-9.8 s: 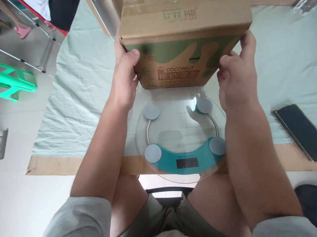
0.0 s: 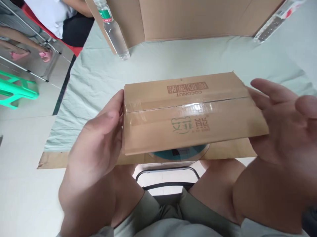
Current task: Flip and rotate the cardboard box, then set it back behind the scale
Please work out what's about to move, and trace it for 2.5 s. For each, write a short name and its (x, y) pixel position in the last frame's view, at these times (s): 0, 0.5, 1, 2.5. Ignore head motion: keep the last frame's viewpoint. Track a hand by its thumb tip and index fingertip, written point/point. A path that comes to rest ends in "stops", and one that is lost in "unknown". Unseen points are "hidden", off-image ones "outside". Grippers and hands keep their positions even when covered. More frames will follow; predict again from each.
brown cardboard box with green coconut print: (191, 113) (187, 109) (176, 68) (170, 67)
left hand: (140, 95)/(143, 94) (136, 86)/(143, 96) (102, 100)/(130, 69) (127, 80)/(139, 72)
right hand: (296, 96)/(247, 77) (252, 94)/(217, 85) (226, 84)/(233, 43) (194, 79)/(194, 58)

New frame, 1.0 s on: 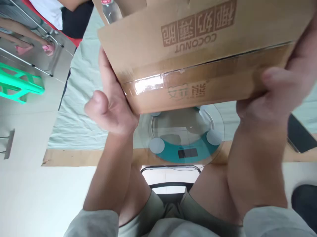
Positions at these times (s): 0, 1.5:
brown cardboard box with green coconut print: (198, 56) (180, 59)
left hand: (95, 102)/(133, 59) (131, 74)/(144, 65)
right hand: (264, 78)/(292, 12) (209, 73)/(210, 47)

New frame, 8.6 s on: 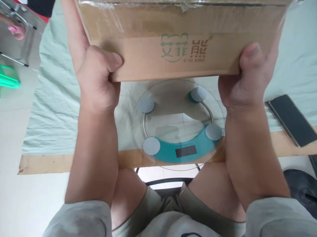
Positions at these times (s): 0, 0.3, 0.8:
brown cardboard box with green coconut print: (179, 38) (168, 43) (173, 43)
left hand: (106, 86)/(105, 8) (111, 99)/(99, 34) (121, 55)/(117, 33)
right hand: (251, 62)/(256, 6) (234, 63)/(244, 3) (214, 43)/(222, 17)

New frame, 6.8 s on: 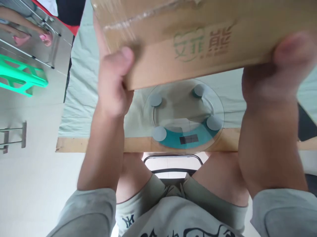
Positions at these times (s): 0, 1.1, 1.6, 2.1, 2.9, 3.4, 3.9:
brown cardboard box with green coconut print: (198, 38) (182, 41) (177, 46) stops
left hand: (133, 66)/(140, 30) (141, 61)/(142, 49) (137, 68)/(134, 51) unknown

